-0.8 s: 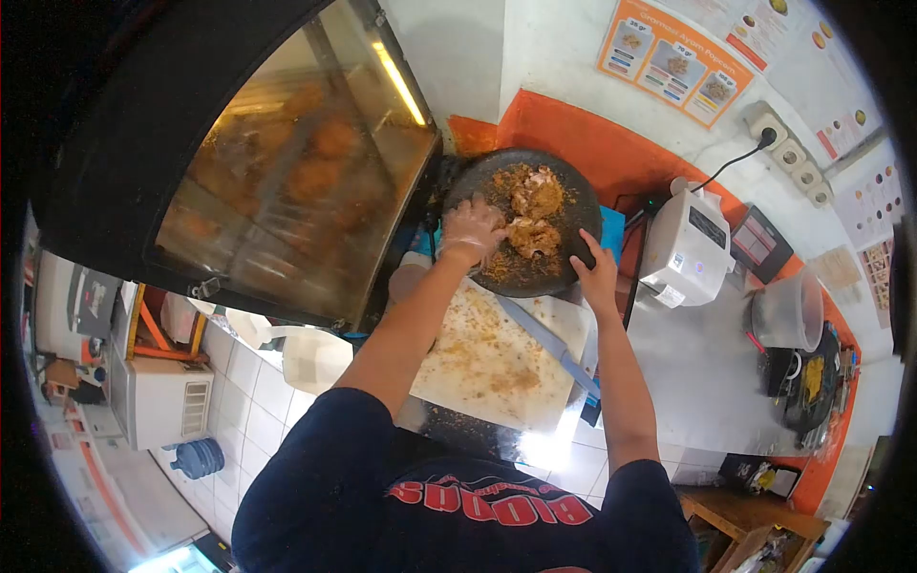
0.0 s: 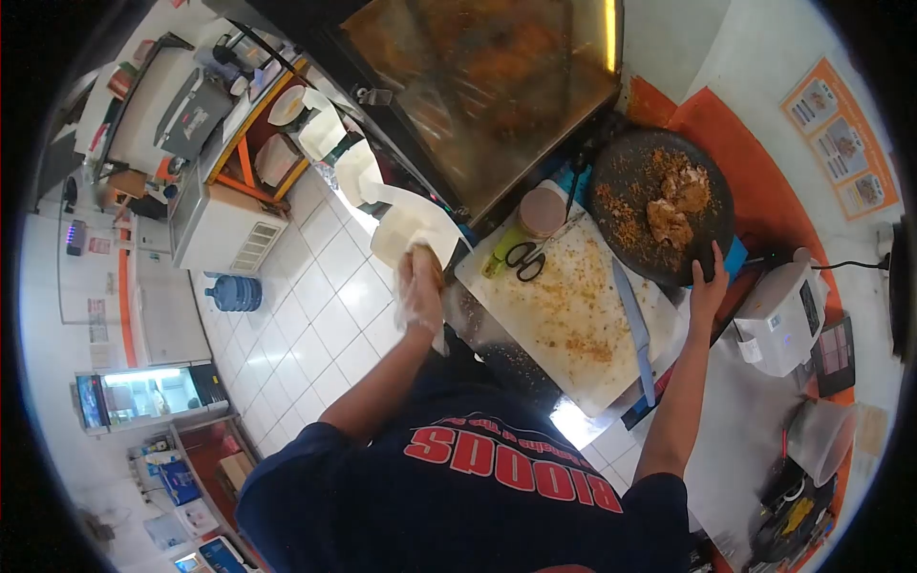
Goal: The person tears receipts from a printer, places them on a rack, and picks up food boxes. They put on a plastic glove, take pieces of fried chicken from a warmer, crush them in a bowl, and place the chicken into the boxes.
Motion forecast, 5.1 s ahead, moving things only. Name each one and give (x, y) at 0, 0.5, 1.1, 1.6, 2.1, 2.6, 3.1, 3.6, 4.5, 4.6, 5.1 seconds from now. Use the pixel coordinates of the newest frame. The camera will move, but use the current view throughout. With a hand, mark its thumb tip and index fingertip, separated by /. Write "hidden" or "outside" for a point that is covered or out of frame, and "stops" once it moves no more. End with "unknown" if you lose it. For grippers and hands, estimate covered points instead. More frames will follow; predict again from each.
crushed fried chicken piece: (668, 222) (668, 222) (666, 217) (600, 216) (403, 266) (369, 181) (376, 185) stops
crushed fried chicken piece: (686, 188) (686, 188) (686, 188) (686, 188) (686, 188) (686, 188) (686, 188) (681, 201) (383, 261) (322, 232) (345, 140)
black stone pestle: (702, 261) (715, 269) (684, 361) (691, 327) (692, 300) (689, 309) (699, 312) (680, 362) (680, 239) stops
left hand: (432, 257)/(425, 247) (520, 286)/(525, 267) (668, 229)/(667, 208) (609, 202)/(613, 195) (388, 247)/(404, 242) (361, 169)/(360, 157) (690, 232)/(719, 196) (680, 225)/(710, 206) (362, 290)/(390, 243) (313, 244)/(326, 212) (326, 137)/(330, 134)
right hand: (697, 263)/(715, 242) (709, 268)/(728, 254) (683, 375)/(702, 361) (691, 338)/(712, 324) (686, 305)/(706, 292) (685, 316)/(707, 305) (701, 320)/(719, 307) (688, 374)/(705, 360) (676, 242)/(690, 225) (676, 246)/(691, 233) (473, 315)/(490, 305)

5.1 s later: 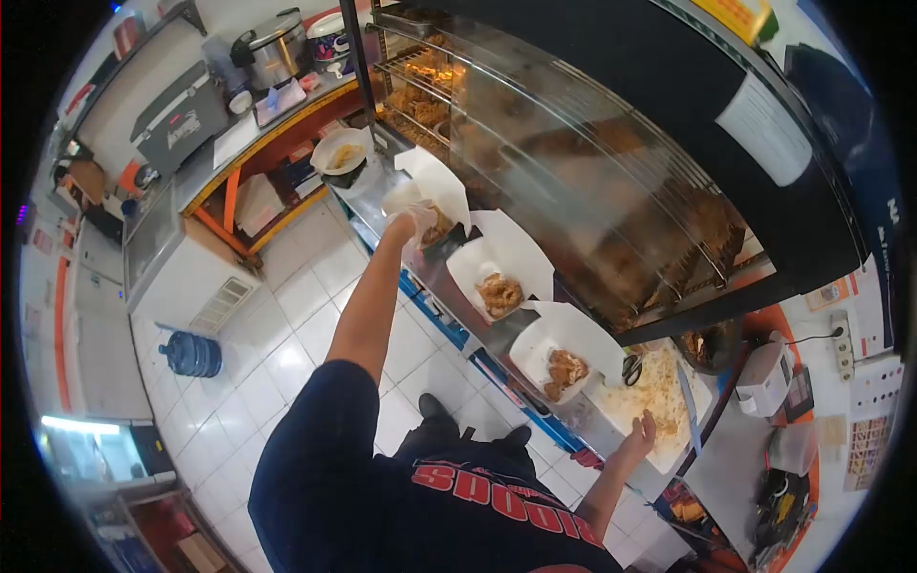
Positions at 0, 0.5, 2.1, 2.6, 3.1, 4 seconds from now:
left hand: (427, 217)/(426, 213) (472, 402)/(509, 375) (515, 131)/(517, 131) (360, 295)/(371, 285) (241, 235)/(249, 231) (166, 143)/(163, 139)
right hand: (636, 420)/(645, 411) (516, 379)/(511, 369) (654, 415)/(655, 413) (473, 344)/(479, 330) (265, 291)/(275, 289) (237, 107)/(242, 109)

